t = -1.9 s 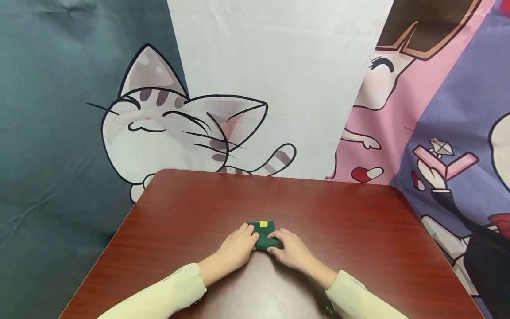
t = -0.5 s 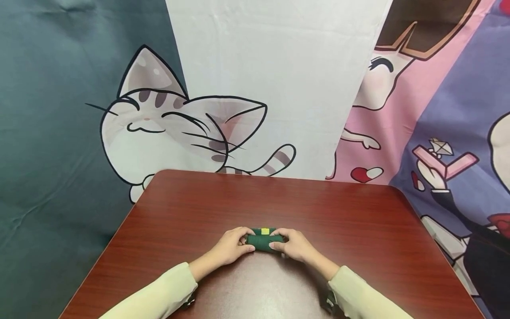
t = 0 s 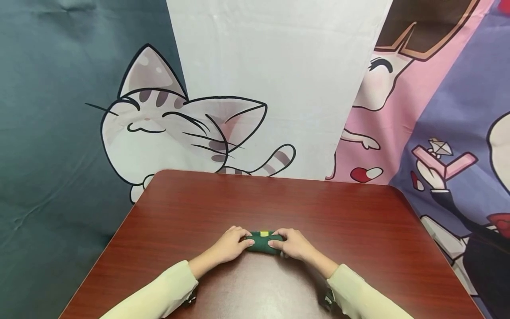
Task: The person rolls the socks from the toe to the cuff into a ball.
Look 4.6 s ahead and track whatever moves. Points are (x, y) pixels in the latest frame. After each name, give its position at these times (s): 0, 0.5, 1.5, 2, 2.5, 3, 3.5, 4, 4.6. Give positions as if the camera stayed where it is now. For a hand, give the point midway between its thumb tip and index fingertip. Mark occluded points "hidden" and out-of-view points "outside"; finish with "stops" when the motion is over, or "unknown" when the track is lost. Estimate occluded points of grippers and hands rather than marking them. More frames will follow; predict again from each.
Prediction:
dark green socks: (263, 242) (263, 241) (264, 237) (264, 236) (266, 236) (266, 238) (267, 242) (268, 239) (272, 229)
left hand: (253, 242) (251, 240) (255, 237) (255, 237) (257, 237) (259, 243) (261, 247) (263, 243) (266, 224)
right hand: (268, 243) (267, 247) (266, 237) (267, 235) (268, 236) (269, 239) (268, 243) (268, 242) (276, 232)

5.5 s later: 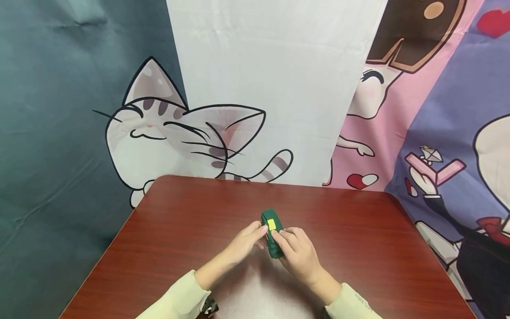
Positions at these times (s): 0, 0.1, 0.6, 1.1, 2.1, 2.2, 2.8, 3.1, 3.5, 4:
left hand: (268, 232) (268, 232) (271, 234) (270, 232) (272, 239) (271, 240) (267, 241) (267, 247) (273, 247) (274, 227)
right hand: (275, 239) (274, 240) (274, 245) (279, 247) (280, 232) (280, 232) (282, 225) (278, 226) (274, 227) (274, 216)

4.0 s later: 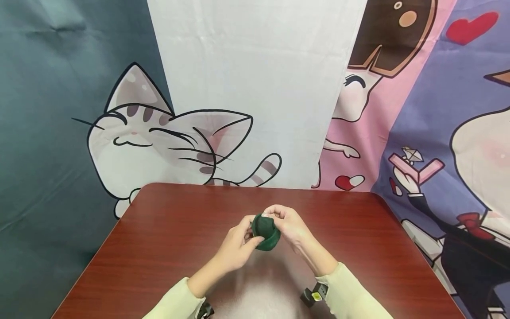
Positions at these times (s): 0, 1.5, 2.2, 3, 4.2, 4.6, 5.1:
dark green socks: (265, 232) (260, 232) (254, 229) (256, 233) (251, 213) (258, 212) (257, 207)
left hand: (262, 231) (258, 225) (253, 222) (254, 225) (247, 204) stops
right hand: (262, 220) (268, 217) (264, 225) (267, 232) (250, 246) (254, 242) (263, 244)

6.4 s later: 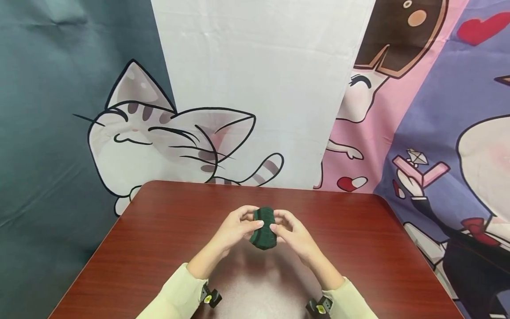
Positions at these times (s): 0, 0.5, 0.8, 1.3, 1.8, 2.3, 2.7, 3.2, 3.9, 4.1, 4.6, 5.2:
dark green socks: (264, 228) (264, 229) (263, 231) (263, 234) (264, 235) (264, 237) (264, 239) (264, 240) (263, 244) stops
left hand: (262, 219) (261, 221) (261, 222) (260, 226) (261, 227) (261, 229) (261, 231) (260, 233) (260, 236) (260, 236) (261, 239) (262, 241)
right hand: (270, 222) (270, 225) (269, 227) (268, 228) (269, 229) (269, 231) (268, 232) (267, 234) (267, 237) (267, 239) (267, 240) (267, 243)

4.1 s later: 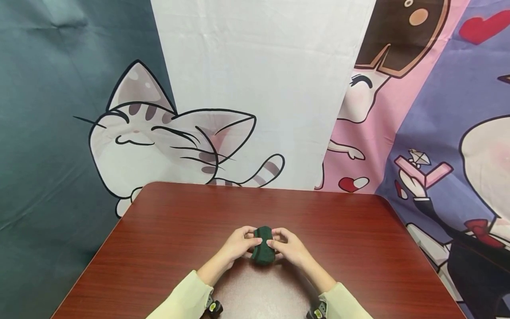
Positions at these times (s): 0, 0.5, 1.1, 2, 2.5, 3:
right hand: (268, 240) (267, 241) (267, 244) (270, 245) (273, 243) (285, 234)

